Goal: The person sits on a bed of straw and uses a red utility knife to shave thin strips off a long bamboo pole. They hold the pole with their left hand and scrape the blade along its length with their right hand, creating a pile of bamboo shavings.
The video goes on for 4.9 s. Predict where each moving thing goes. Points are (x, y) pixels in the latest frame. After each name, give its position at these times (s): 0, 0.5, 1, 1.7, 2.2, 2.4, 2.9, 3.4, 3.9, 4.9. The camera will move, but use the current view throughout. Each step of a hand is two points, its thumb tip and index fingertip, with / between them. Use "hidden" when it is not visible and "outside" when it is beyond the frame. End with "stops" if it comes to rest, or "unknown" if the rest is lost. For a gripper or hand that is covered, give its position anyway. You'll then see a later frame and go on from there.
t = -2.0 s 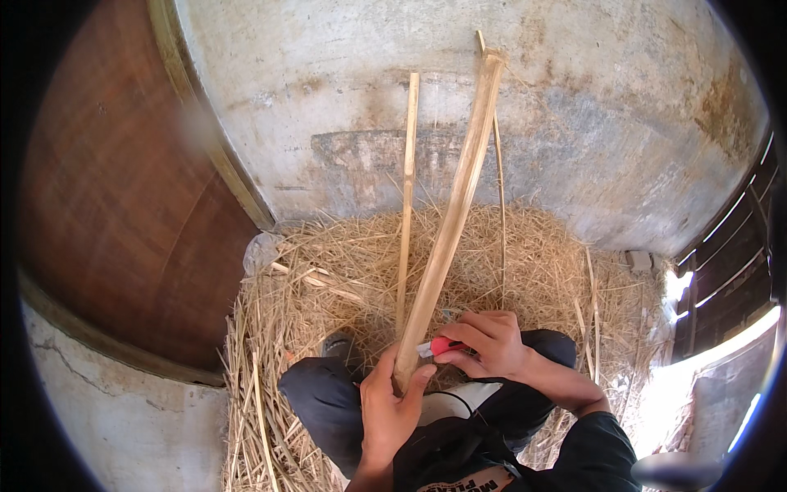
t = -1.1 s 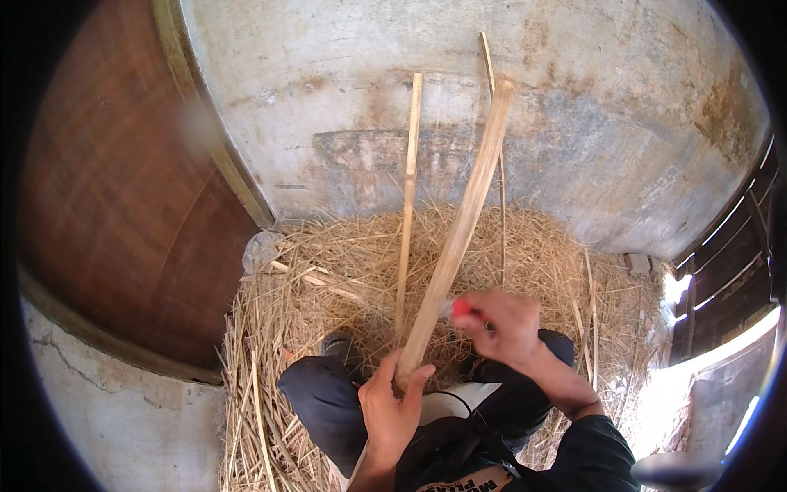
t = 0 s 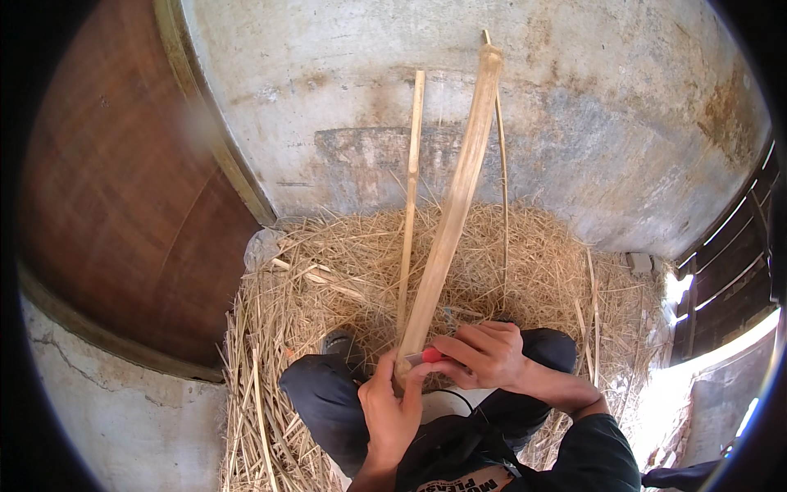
wide split bamboo pole: (451, 224) (453, 226) (457, 285) (451, 227) (459, 230) (459, 243) (448, 254) (460, 276) (457, 300) (460, 300)
red utility knife: (434, 355) (433, 354) (564, 195) (428, 357) (437, 351) (452, 326) (453, 308) (496, 249) (495, 261) (497, 260)
left hand: (418, 363)/(408, 348) (419, 371)/(406, 361) (410, 405)/(405, 402) (414, 366)/(406, 356) (416, 371)/(408, 364) (418, 381)/(406, 376) (408, 393)/(399, 389) (419, 399)/(418, 403) (297, 475)/(423, 403) unknown
right hand: (431, 365)/(439, 341) (431, 361)/(443, 338) (549, 204)/(547, 197) (425, 368)/(432, 343) (431, 359)/(444, 335) (443, 335)/(457, 316) (458, 298)/(468, 282) (487, 246)/(474, 243) (475, 265)/(458, 264) (477, 265)/(461, 264)

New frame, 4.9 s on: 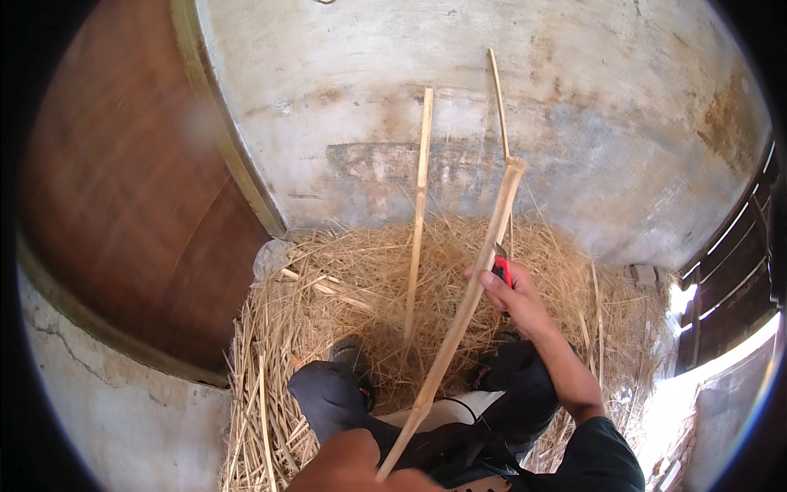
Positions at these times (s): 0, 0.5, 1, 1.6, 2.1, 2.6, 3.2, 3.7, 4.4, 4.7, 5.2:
wide split bamboo pole: (466, 307) (471, 284) (466, 238) (465, 246) (467, 251) (464, 265) (466, 251) (478, 264) (475, 264) (473, 270) (460, 300)
red utility knife: (502, 269) (505, 262) (450, 351) (453, 343) (471, 318) (464, 331) (445, 356) (481, 314) (465, 336) (466, 333) (526, 277)
right hand: (482, 274)/(467, 273) (482, 265)/(469, 262) (446, 362)/(454, 336) (448, 354)/(460, 330) (473, 309)/(482, 292) (459, 340)/(468, 319) (442, 368)/(451, 344) (471, 323)/(484, 305) (458, 346)/(471, 322) (459, 343)/(472, 321) (520, 277)/(525, 264)

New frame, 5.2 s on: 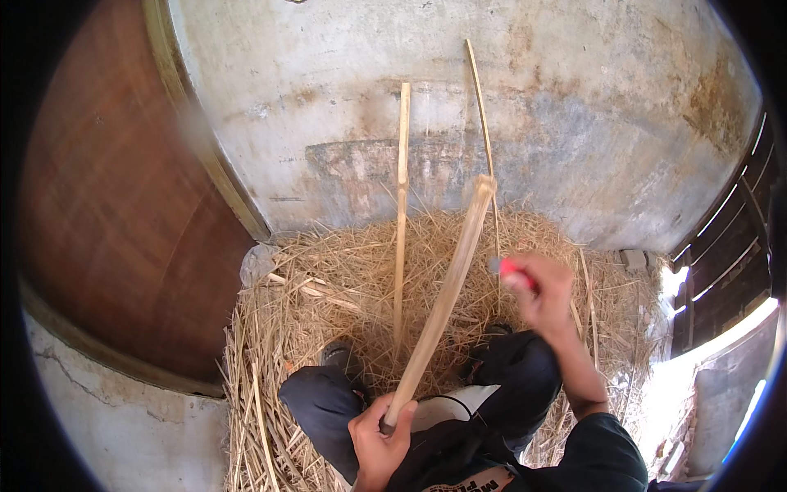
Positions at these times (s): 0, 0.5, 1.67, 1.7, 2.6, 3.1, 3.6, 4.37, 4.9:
wide split bamboo pole: (446, 298) (458, 271) (447, 268) (450, 268) (463, 256) (451, 247) (447, 264) (459, 311) (444, 286)
red utility knife: (513, 272) (452, 343) (481, 323) (481, 325) (480, 294) (451, 328) (458, 307) (508, 240) (481, 285)
left hand: (413, 404)/(404, 398) (418, 392)/(405, 382) (408, 392)/(421, 387) (409, 392)/(424, 387) (427, 369)/(432, 352) (423, 360)/(418, 343) (421, 372)/(419, 360) (420, 408)/(428, 396) (411, 380)/(409, 368)
right hand: (506, 272)/(511, 259) (443, 355)/(456, 332) (457, 335)/(459, 302) (456, 336)/(457, 301) (465, 311)/(462, 288) (448, 342)/(454, 316) (450, 323)/(460, 301) (500, 238)/(496, 234) (468, 290)/(470, 282)

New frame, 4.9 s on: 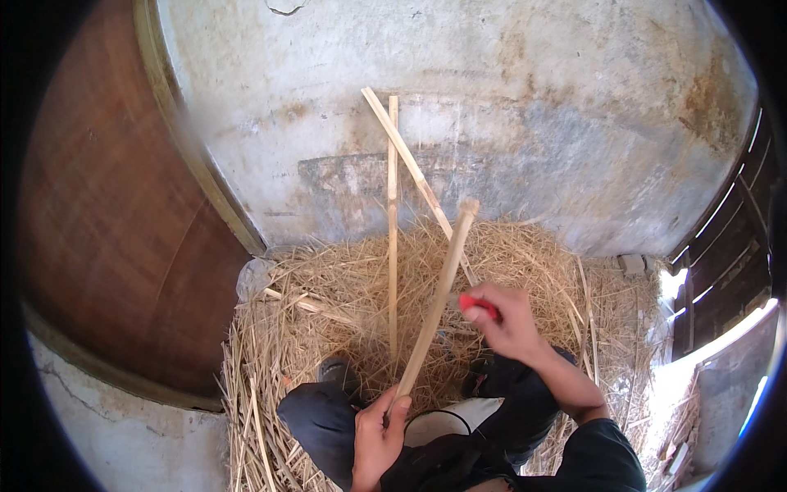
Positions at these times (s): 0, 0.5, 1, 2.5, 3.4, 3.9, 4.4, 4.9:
wide split bamboo pole: (438, 305) (443, 273) (440, 275) (444, 305) (447, 282) (449, 292) (462, 329) (453, 283)
red utility knife: (475, 305) (440, 354) (437, 352) (479, 305) (442, 358) (456, 338) (519, 278) (461, 351)
left hand: (406, 399)/(403, 386) (408, 383)/(422, 374) (409, 382)/(416, 371) (411, 401)/(412, 390) (420, 390)/(412, 373) (420, 401)/(413, 386) (420, 425)/(419, 411) (416, 400)/(401, 380)
right hand: (461, 311)/(463, 302) (436, 367)/(442, 342) (434, 363)/(441, 341) (466, 312)/(467, 303) (439, 369)/(448, 347) (452, 343)/(462, 329) (523, 255)/(502, 283) (449, 365)/(458, 337)

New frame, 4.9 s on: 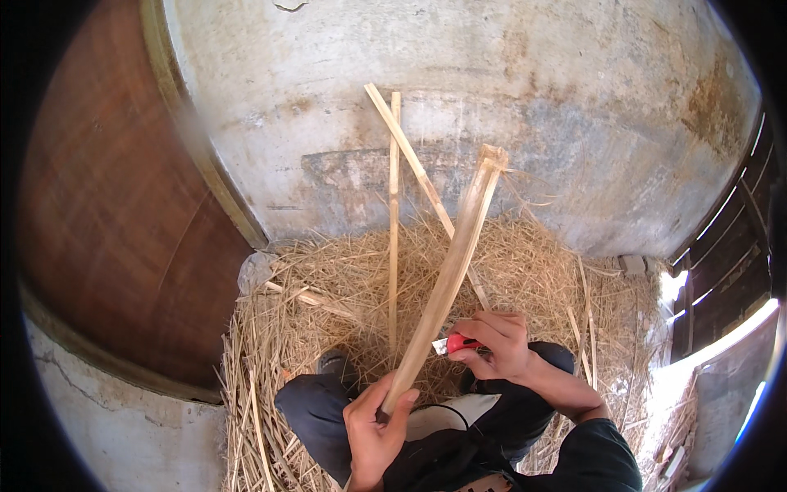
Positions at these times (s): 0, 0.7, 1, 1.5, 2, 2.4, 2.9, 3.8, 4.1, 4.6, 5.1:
wide split bamboo pole: (451, 276) (458, 273) (457, 277) (453, 291) (457, 324) (454, 281) (455, 274) (443, 303) (440, 281) (439, 283) (450, 315)
red utility knife: (457, 343) (448, 354) (451, 353) (470, 316) (516, 264) (451, 345) (449, 347) (486, 282) (439, 344) (438, 346) (492, 262)
left hand: (413, 391)/(398, 371) (421, 388)/(408, 364) (421, 391)/(409, 369) (417, 402)/(409, 384) (417, 419)/(416, 403) (417, 391)/(406, 373) (422, 386)/(410, 365) (407, 402)/(424, 398) (404, 381)/(424, 379) (408, 381)/(420, 377) (411, 403)/(423, 402)
right hand: (445, 357)/(455, 329) (441, 363)/(453, 340) (443, 359)/(456, 336) (465, 316)/(476, 298) (518, 250)/(498, 270) (445, 355)/(453, 331) (442, 352)/(458, 336) (482, 289)/(476, 291) (435, 356)/(442, 333) (434, 356)/(443, 336) (475, 275)/(482, 265)

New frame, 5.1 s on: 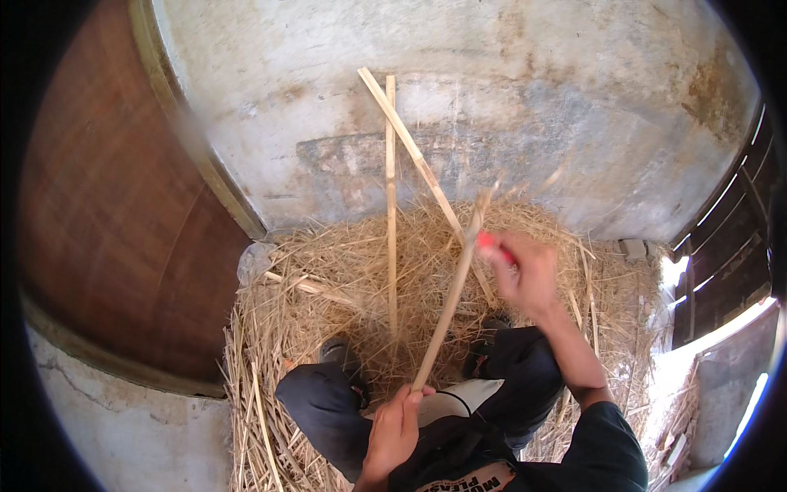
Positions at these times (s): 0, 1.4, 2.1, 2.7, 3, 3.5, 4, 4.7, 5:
wide split bamboo pole: (451, 300) (463, 303) (458, 241) (447, 226) (447, 224) (451, 229) (440, 222) (444, 219) (478, 267)
red utility knife: (493, 245) (498, 264) (460, 316) (428, 350) (432, 345) (458, 301) (433, 350) (430, 350) (538, 226)
left hand: (413, 391)/(425, 390) (419, 387)/(445, 392) (397, 368)/(432, 373) (403, 364)/(415, 374) (405, 367)/(415, 363) (409, 381)/(417, 370) (403, 375)/(402, 359) (410, 371)/(404, 352) (423, 400)/(415, 384)
right hand: (476, 259)/(483, 248) (481, 252)/(461, 266) (450, 329)/(458, 302) (430, 362)/(436, 337) (430, 359)/(440, 335) (461, 310)/(469, 293) (431, 363)/(439, 339) (429, 358)/(438, 336) (517, 232)/(516, 225)

